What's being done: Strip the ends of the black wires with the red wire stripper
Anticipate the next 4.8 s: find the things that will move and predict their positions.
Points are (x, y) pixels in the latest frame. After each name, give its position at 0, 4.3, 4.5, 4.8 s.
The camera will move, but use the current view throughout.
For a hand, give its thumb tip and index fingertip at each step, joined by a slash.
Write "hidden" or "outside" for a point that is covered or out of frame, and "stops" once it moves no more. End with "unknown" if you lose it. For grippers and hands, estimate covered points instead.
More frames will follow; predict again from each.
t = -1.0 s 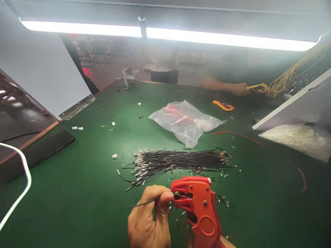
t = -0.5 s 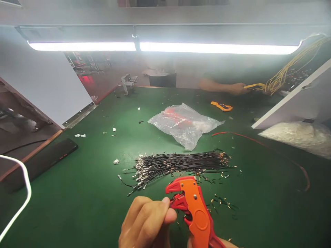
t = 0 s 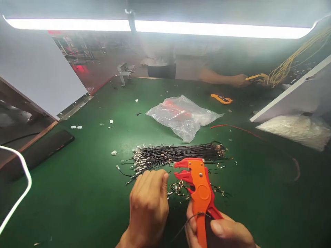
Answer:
thin black wire with metal terminal: (190, 218) (117, 166) (115, 165) (110, 168)
left hand: (162, 179)/(168, 183) (160, 174)/(163, 182) (156, 169)/(160, 175) (152, 166)/(155, 168)

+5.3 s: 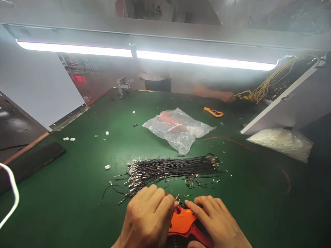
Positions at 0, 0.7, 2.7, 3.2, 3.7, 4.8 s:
red and orange wire stripper: (185, 223) (187, 225) (187, 225) (187, 225) (187, 225) (207, 190)
thin black wire with metal terminal: (122, 193) (139, 201) (152, 197) (164, 193) (166, 189) (97, 193)
left hand: (170, 200)/(172, 211) (177, 211)/(182, 221) unknown
right hand: (187, 238)/(187, 203) (198, 208)/(193, 212) (195, 209)/(186, 210) (204, 212)/(197, 213) (199, 231)/(190, 225) (215, 217)/(196, 204)

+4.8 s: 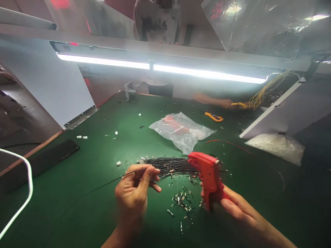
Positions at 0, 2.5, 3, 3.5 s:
red and orange wire stripper: (210, 180) hidden (205, 203) (207, 204)
left hand: (151, 168)/(151, 170) (196, 220)/(194, 215) (198, 218)/(196, 215) (197, 206)/(193, 209)

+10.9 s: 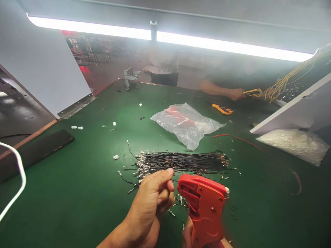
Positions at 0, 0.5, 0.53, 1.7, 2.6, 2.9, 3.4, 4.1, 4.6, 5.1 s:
red and orange wire stripper: hidden (209, 217) (209, 217) (192, 206) (194, 216) stops
thin black wire with metal terminal: (139, 161) (141, 158) (142, 156) (137, 181) (146, 200) (154, 208) (148, 198) (139, 184) (162, 171) (181, 178)
left hand: (176, 165)/(170, 191) (176, 166)/(171, 191) (175, 166)/(170, 190) (185, 178)/(186, 186) (194, 196)/(199, 205) (194, 201)/(199, 206) (201, 209)/(200, 212) (176, 176)/(182, 185) (176, 177)/(180, 176) (196, 191)/(200, 196)

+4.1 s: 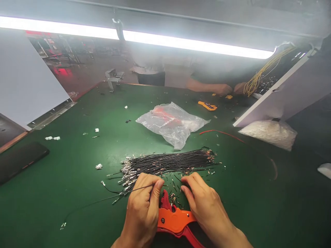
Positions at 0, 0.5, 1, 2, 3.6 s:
red and orange wire stripper: (178, 221) (178, 221) (178, 221) (196, 195) (186, 182)
thin black wire with metal terminal: (119, 196) (145, 178) (165, 182) (118, 168) (153, 175)
left hand: (159, 181)/(166, 190) (159, 182)/(164, 180) (178, 195)/(183, 199) (152, 180)/(159, 178) (165, 199)/(172, 206)
right hand: (185, 184)/(181, 184) (187, 180)/(183, 184) (177, 195)/(174, 204) (208, 223)/(200, 214) (195, 232)/(179, 202)

